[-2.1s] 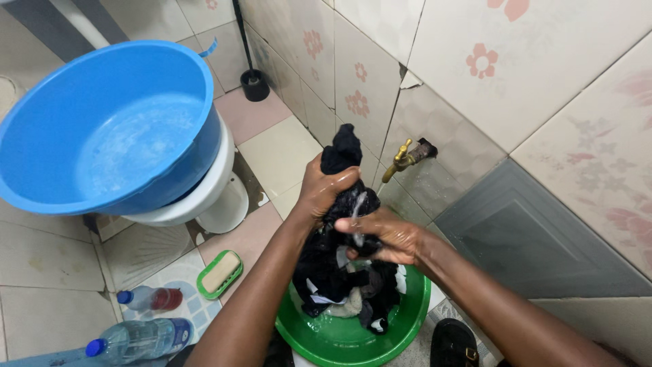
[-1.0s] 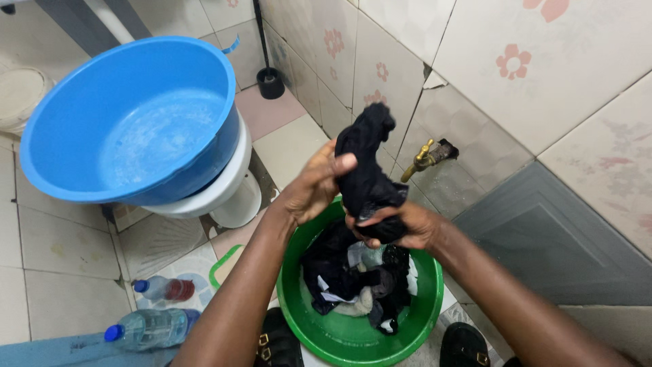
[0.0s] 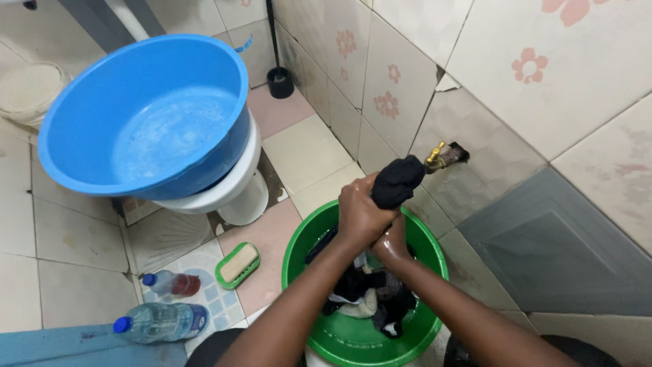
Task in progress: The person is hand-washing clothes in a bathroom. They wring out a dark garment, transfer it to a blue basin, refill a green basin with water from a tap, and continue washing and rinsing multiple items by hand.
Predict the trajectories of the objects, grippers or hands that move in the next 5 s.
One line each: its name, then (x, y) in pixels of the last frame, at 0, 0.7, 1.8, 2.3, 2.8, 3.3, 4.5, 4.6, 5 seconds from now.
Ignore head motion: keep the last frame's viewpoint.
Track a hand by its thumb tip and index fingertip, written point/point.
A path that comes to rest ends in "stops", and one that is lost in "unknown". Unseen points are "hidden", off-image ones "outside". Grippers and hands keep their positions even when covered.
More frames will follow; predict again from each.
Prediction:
plain black garment: (390, 196) (371, 183) (174, 153) stops
black garment with white tag: (397, 304) (397, 304) (397, 304) (397, 304) (391, 270) (424, 245) (387, 213) (385, 216) (383, 223)
left hand: (398, 202)/(392, 179) (282, 135)/(257, 140) (268, 167)/(270, 167) (402, 222)/(396, 216) (395, 206)/(391, 200) (391, 261)/(399, 224) (408, 194)/(401, 209) (400, 203)/(395, 212) (431, 220)/(421, 226)
right hand: (362, 218)/(366, 209) (340, 220)/(349, 202) (385, 249)/(382, 257) (413, 268)/(416, 273) (351, 281)/(349, 280) (485, 220)/(464, 218) (389, 212)/(386, 209) (391, 215)/(385, 212) (412, 208)/(404, 204)

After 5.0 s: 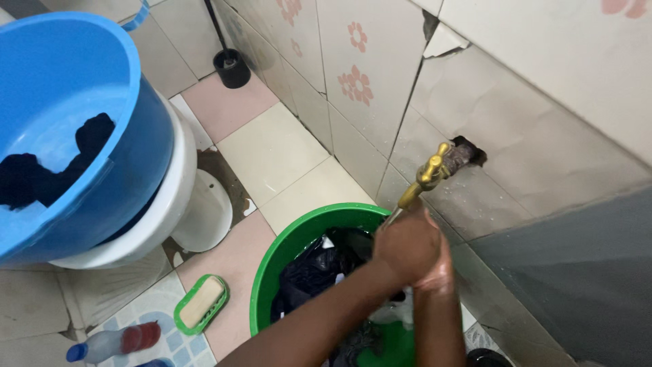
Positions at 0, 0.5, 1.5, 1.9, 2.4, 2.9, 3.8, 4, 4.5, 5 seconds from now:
black garment with white tag: (370, 249) (366, 265) (373, 258) (391, 211) (366, 229) (391, 207) (393, 292) (377, 282) (367, 227) (362, 229)
left hand: (436, 238)/(423, 245) (384, 196)/(376, 202) (403, 214)/(391, 215) (434, 223)/(405, 240) (363, 180)/(357, 174) (416, 225)/(399, 247) (432, 262)/(421, 263) (426, 222)/(401, 236) (370, 188)/(351, 190) (363, 258)/(362, 208)
right hand: (408, 220)/(397, 216) (382, 218)/(371, 218) (406, 238)/(400, 234) (383, 217)/(370, 212) (386, 235)/(388, 246) (398, 226)/(386, 224) (417, 215)/(396, 208) (397, 213)/(380, 208) (406, 208)/(403, 204) (370, 215)/(379, 206)

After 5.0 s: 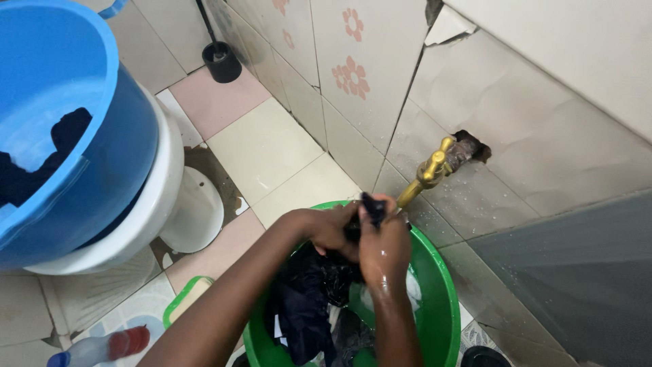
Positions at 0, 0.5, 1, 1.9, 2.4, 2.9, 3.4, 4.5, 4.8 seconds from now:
black garment with white tag: (357, 229) (366, 238) (365, 280) (358, 271) (393, 242) (362, 253) (350, 224) (393, 295) (387, 243)
left hand: (359, 260)/(357, 208) (384, 216)/(383, 221) (389, 240)/(384, 236) (386, 216)/(370, 204) (415, 262)/(400, 262) (376, 184)/(373, 194) (296, 170)/(300, 168) (393, 343)/(360, 276) (394, 287)/(354, 214)
right hand: (365, 215)/(375, 205) (366, 237)/(367, 231) (387, 227)/(364, 219) (394, 227)/(373, 227) (388, 220)/(376, 214) (393, 210)/(382, 211) (448, 232)/(439, 231) (423, 262)/(418, 250) (424, 210)/(409, 212)

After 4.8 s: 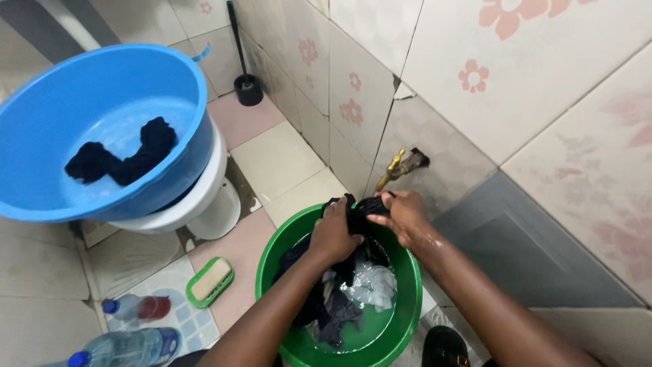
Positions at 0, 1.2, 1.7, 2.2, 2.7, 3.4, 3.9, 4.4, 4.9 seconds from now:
black garment with white tag: (361, 214) (354, 228) (351, 220) (373, 238) (363, 215) (370, 217) (370, 225) (352, 197) (356, 217)
left hand: (363, 241)/(341, 195) (356, 208)/(354, 216) (341, 221)/(303, 205) (356, 237)/(374, 185) (354, 215)/(358, 193) (353, 229)/(370, 206) (357, 246)/(373, 233) (321, 197)/(327, 174) (339, 198)/(337, 198)
right hand: (385, 194)/(377, 196) (363, 199)/(352, 206) (367, 205)/(361, 207) (370, 233)/(370, 230) (388, 203)/(388, 226) (384, 195)/(364, 198) (385, 192)/(365, 199) (376, 185)/(364, 193) (362, 202)/(348, 218)

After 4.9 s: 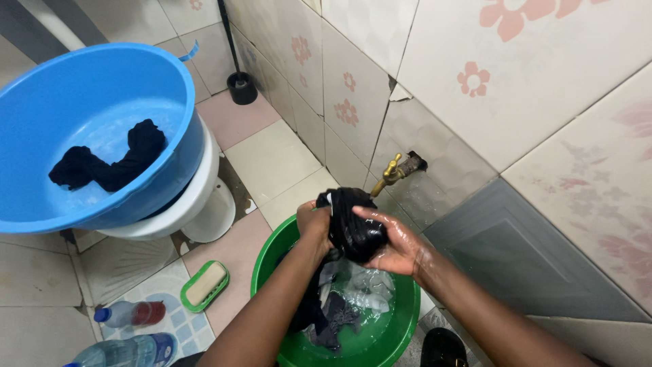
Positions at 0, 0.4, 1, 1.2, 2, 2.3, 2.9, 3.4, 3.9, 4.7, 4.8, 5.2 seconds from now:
black garment with white tag: (354, 224) (368, 222) (344, 235) (340, 234) (351, 215) (348, 201) (346, 206) (339, 216) (353, 203) (328, 214) (328, 218) (330, 220)
left hand: (336, 204)/(334, 204) (340, 198)/(353, 209) (312, 187)/(355, 200) (314, 178)/(339, 181) (350, 209)/(349, 201) (344, 202)/(340, 190) (303, 175)/(322, 141) (359, 216)/(346, 208) (355, 208)/(351, 200) (325, 192)/(312, 180) (321, 196)/(307, 178) (182, 167)/(183, 175)
right hand: (359, 209)/(345, 225) (370, 210)/(362, 213) (349, 238)/(320, 244) (335, 252)/(314, 250) (322, 254)/(334, 236) (318, 243)/(329, 226) (345, 224)/(314, 236) (315, 265)/(320, 239) (322, 243)/(331, 227) (290, 261)/(320, 201) (288, 267)/(307, 209) (282, 248)/(295, 226)

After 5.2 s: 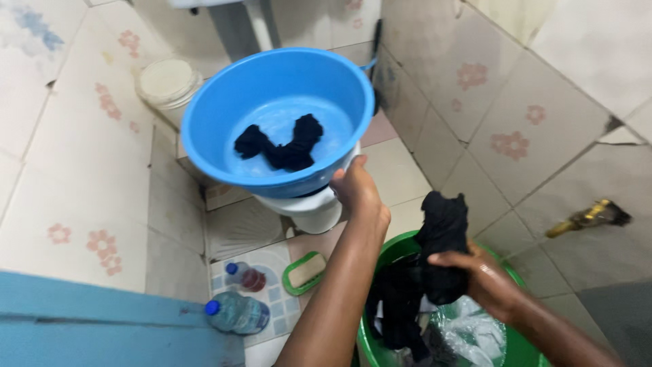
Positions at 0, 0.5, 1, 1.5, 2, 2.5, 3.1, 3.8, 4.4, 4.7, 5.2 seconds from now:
black garment with white tag: (444, 245) (329, 99) (287, 99) stops
small grey-purple cloth: (432, 351) (432, 351) (432, 351) (432, 351) (432, 351) (445, 330) (511, 257) (499, 246) (499, 266) (497, 275) (520, 288)
left hand: (363, 158)/(350, 166) (309, 167)/(323, 168) (359, 176)/(360, 177) (463, 218)/(459, 214) (503, 255)/(496, 248) (503, 252)/(498, 247) (485, 238)/(488, 249) (462, 224)/(463, 221) (483, 235)/(475, 240) (506, 243)/(504, 250) (518, 236)/(511, 242)
right hand: (439, 258)/(442, 240) (323, 77)/(321, 89) (450, 199)/(443, 193) (493, 337)/(492, 336) (444, 355)/(441, 356) (457, 313)/(450, 313) (524, 246)/(515, 250) (526, 256)/(517, 256) (516, 247)/(509, 239) (502, 250)/(491, 249) (513, 237)/(495, 246)

